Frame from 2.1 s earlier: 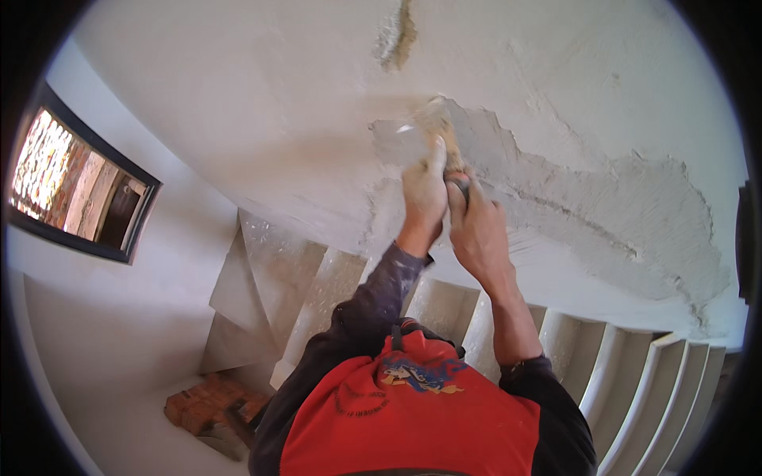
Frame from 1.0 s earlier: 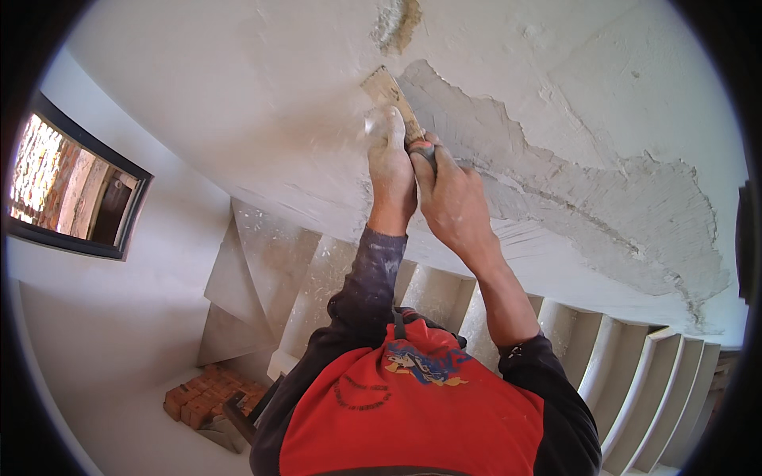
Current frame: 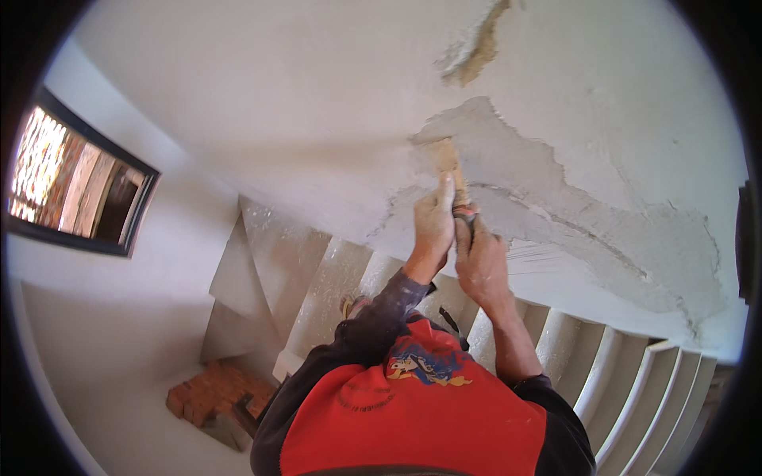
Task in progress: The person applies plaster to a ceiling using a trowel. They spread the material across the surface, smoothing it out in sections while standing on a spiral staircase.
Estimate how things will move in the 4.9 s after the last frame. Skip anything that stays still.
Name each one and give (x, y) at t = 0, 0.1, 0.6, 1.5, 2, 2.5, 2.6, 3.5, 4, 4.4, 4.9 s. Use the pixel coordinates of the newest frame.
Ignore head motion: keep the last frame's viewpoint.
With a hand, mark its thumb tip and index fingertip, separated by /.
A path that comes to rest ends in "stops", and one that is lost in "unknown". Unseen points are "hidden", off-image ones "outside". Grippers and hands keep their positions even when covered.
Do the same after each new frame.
putty knife with red and black handle: (461, 199) (450, 199) (468, 182) (474, 196) (463, 189) (463, 184) (455, 189) (430, 263) (419, 281) hidden hidden
left hand: (441, 175)/(464, 199) (436, 174)/(459, 199) (452, 151)/(479, 186) (457, 162)/(479, 191) (441, 162)/(468, 188) (438, 157)/(468, 185) (432, 156)/(464, 184) (364, 265)/(355, 254) (574, 364)/(588, 326) (622, 393)/(638, 366) unknown
right hand: (458, 227)/(463, 220) (453, 224)/(453, 222) (468, 207)/(472, 206) (467, 211)/(473, 202) (459, 215)/(465, 208) (458, 211)/(465, 213) (452, 212)/(460, 212) (432, 272)/(433, 277) (428, 310)/(431, 308) (445, 318)/(446, 316) (431, 345)/(433, 343)

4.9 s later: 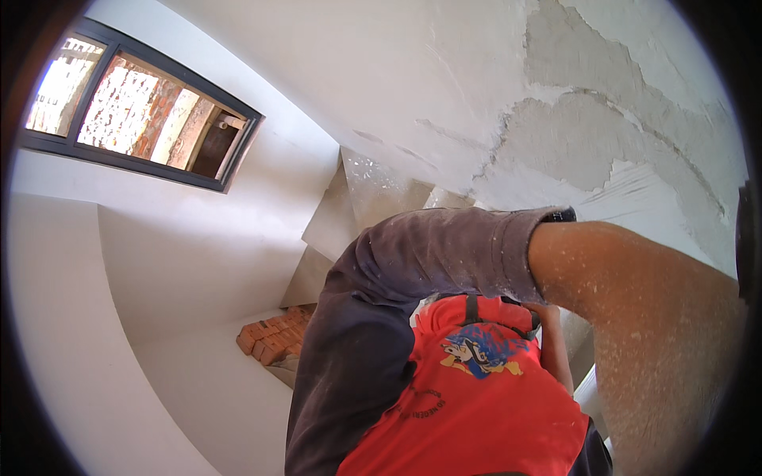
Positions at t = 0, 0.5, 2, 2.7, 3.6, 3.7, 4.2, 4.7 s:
putty knife with red and black handle: hidden hidden (694, 184) (695, 177) (685, 158) (690, 166) (692, 171) (682, 158)
right hand: (534, 271)/(535, 272) (539, 292)/(541, 291) (709, 206)/(693, 192) (710, 191)/(695, 194) (699, 173)/(694, 193) (700, 174)/(697, 197) (707, 184)/(694, 196) (695, 167)/(685, 187)

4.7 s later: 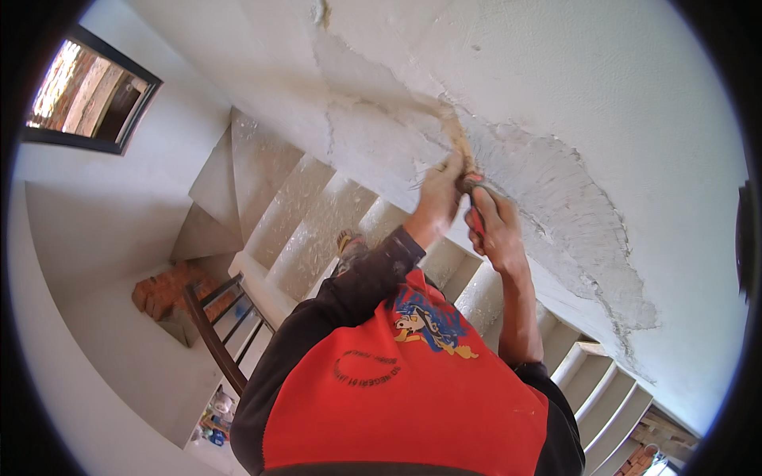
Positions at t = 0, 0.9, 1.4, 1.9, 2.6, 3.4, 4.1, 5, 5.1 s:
putty knife with red and black handle: (470, 174) (453, 166) (409, 117) (402, 114) (460, 162) (430, 128) (462, 162) (429, 121) (432, 128)
left hand: (454, 153)/(471, 164) (429, 137)/(448, 150) (394, 100)/(415, 110) (382, 92)/(403, 104) (445, 138)/(463, 156) (408, 102)/(432, 121) (444, 131)/(464, 154) (411, 98)/(434, 118) (413, 102)/(436, 123)
right hand: (476, 187)/(463, 203) (459, 179)/(447, 200) (417, 142)/(414, 158) (411, 129)/(408, 155) (470, 186)/(461, 208) (441, 152)/(436, 172) (469, 182)/(461, 207) (441, 144)/(433, 169) (444, 152)/(434, 175)

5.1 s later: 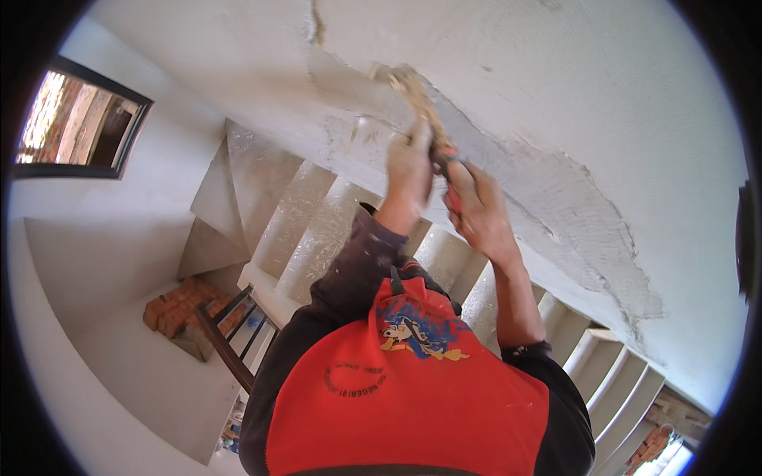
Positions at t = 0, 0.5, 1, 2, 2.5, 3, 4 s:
putty knife with red and black handle: (442, 143) (426, 123) (377, 102) (379, 101) (390, 107) (384, 114) (446, 162)
left hand: (422, 116)/(445, 137) (394, 93)/(419, 107) (360, 78)/(383, 90) (363, 84)/(385, 89) (366, 86)/(387, 98) (367, 94)/(388, 105) (433, 132)/(449, 156)
right hand: (456, 168)/(445, 190) (423, 150)/(425, 154) (394, 123)/(398, 146) (393, 130)/(398, 146) (396, 127)/(396, 145) (392, 136)/(396, 155) (453, 181)/(442, 200)

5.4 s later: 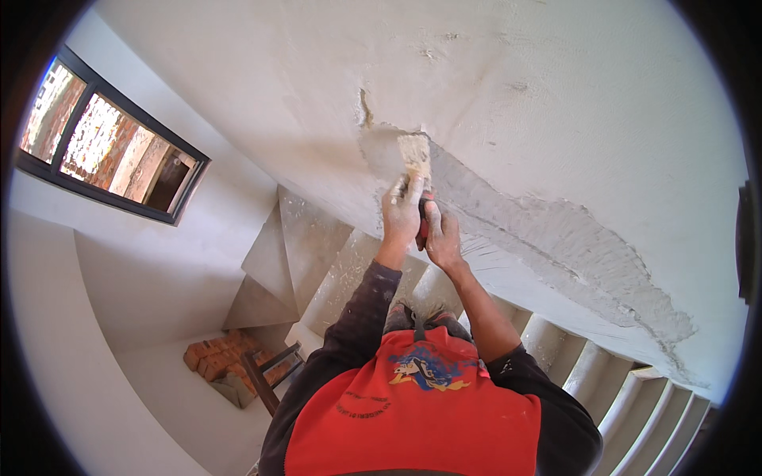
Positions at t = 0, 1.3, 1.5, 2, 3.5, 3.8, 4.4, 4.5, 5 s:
putty knife with red and black handle: (424, 192) (427, 176) (431, 172) (417, 171) (426, 166) (410, 149) (416, 154) (393, 143) (398, 148)
left hand: (417, 175)/(426, 185) (412, 154)/(428, 169) (415, 153)/(430, 165) (398, 150)/(418, 161) (400, 142)/(421, 151) (384, 130)/(411, 139) (396, 141)/(417, 145) (386, 139)/(406, 144) (376, 129)/(399, 139)
right hand: (429, 202)/(417, 218) (432, 201)/(428, 205) (439, 212)/(429, 214) (428, 203)/(421, 211) (431, 194)/(431, 208) (423, 178)/(427, 191) (424, 181)/(426, 196) (415, 176)/(418, 189) (410, 178)/(414, 196)

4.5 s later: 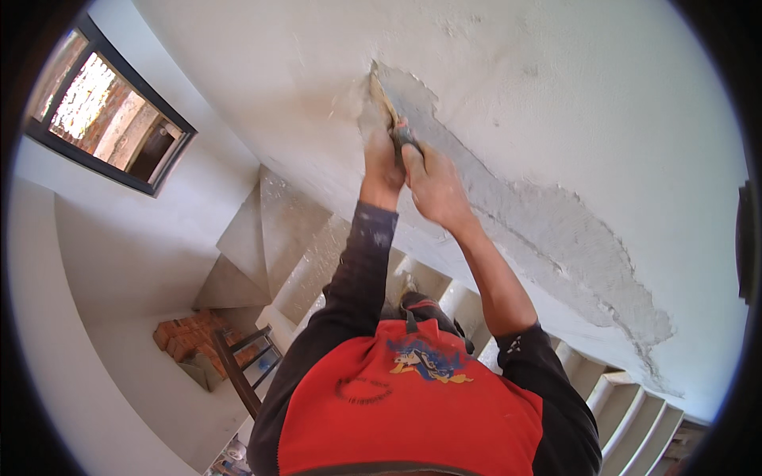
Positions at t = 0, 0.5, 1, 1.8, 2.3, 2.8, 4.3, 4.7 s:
putty knife with red and black handle: (399, 121) (404, 126) (442, 192) (420, 183) (417, 177) (413, 177) (423, 173) (430, 183)
left hand: (391, 117)/(410, 125) (383, 107)/(404, 119) (435, 167)/(447, 186) (417, 159)/(424, 174) (416, 151)/(419, 167) (417, 157)/(421, 166) (420, 150)/(426, 167) (428, 156)/(433, 175)
right hand: (418, 154)/(419, 168) (414, 155)/(414, 174) (449, 208)/(434, 223) (423, 195)/(404, 208) (416, 190)/(394, 200) (418, 187)/(396, 197) (426, 186)/(406, 196) (428, 199)/(416, 198)

